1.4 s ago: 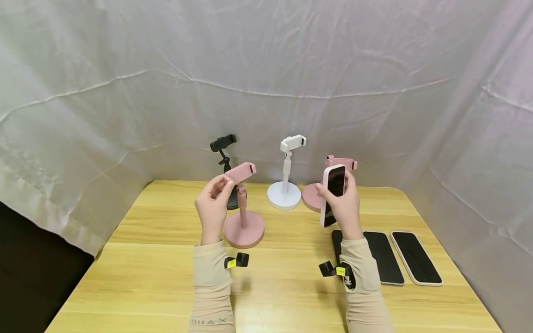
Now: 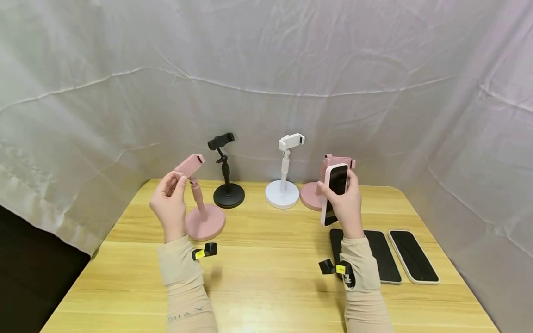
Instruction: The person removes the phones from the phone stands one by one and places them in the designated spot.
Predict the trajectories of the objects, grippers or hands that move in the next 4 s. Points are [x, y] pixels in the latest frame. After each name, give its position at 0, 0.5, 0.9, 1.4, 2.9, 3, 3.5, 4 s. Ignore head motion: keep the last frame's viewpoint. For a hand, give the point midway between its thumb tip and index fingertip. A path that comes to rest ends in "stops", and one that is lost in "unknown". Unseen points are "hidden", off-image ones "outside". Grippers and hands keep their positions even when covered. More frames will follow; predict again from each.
pink phone stand: [199, 199] [192, 194] [186, 189] [181, 184] [176, 179] stops
phone in pale pink case: [335, 193] [329, 196] [323, 199] [322, 204] [311, 237] [311, 237] [311, 241] [309, 242]
left hand: [184, 173] [176, 168] [169, 162] [164, 157] [161, 151] stops
right hand: [332, 176] [326, 179] [321, 181] [320, 186] [309, 215] [308, 216] [305, 224] [301, 228]

